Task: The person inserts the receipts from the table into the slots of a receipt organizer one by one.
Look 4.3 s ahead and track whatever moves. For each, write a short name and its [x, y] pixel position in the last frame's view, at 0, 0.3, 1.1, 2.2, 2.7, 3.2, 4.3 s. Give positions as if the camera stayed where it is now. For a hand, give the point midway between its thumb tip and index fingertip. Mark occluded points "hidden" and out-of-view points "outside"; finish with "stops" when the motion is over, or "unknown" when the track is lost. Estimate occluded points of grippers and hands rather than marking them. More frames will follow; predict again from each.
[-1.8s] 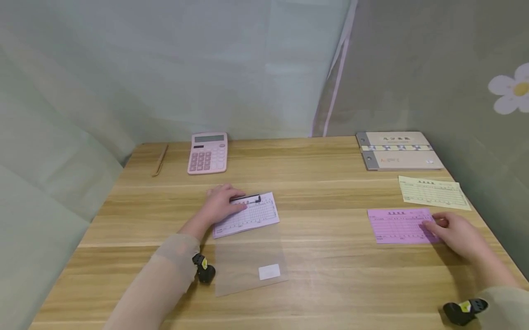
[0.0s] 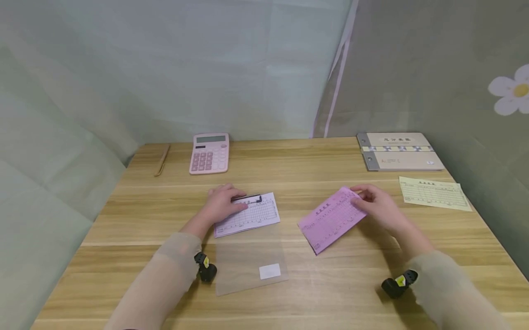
pink receipt: [332, 220] [310, 217] [271, 222] [251, 227] [250, 226] [248, 223] [246, 216]
left hand: [238, 201] [238, 201] [238, 201] [240, 201] [239, 201] [239, 200] [242, 187]
right hand: [343, 195] [321, 192] [282, 205] [262, 223] [261, 229] [261, 228] [261, 221]

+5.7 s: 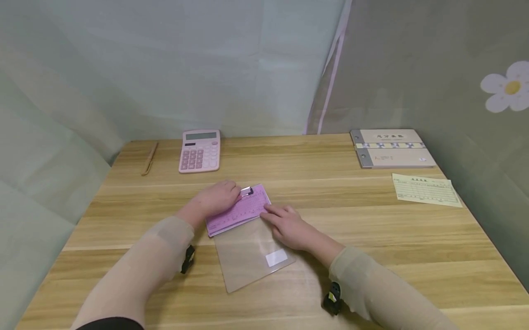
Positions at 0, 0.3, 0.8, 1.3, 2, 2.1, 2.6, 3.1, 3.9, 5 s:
yellow receipt: [426, 190] [426, 190] [426, 190] [426, 190] [426, 190] [426, 190] [419, 191] [404, 191] [377, 194] [373, 195]

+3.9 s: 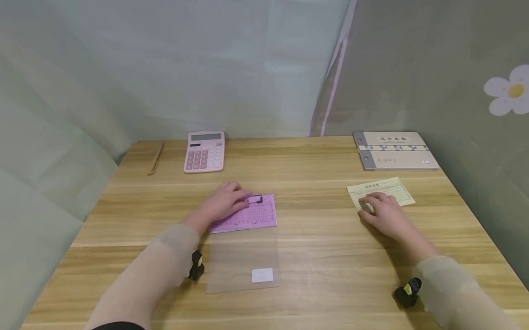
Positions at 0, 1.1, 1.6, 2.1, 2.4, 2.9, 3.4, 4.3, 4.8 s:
yellow receipt: [381, 194] [377, 196] [368, 199] [353, 203] [345, 208] [331, 210] [306, 206] [270, 212] [255, 223]
right hand: [353, 206] [390, 192] [378, 191] [360, 185] [351, 193] [334, 194] [306, 189] [282, 203] [269, 226]

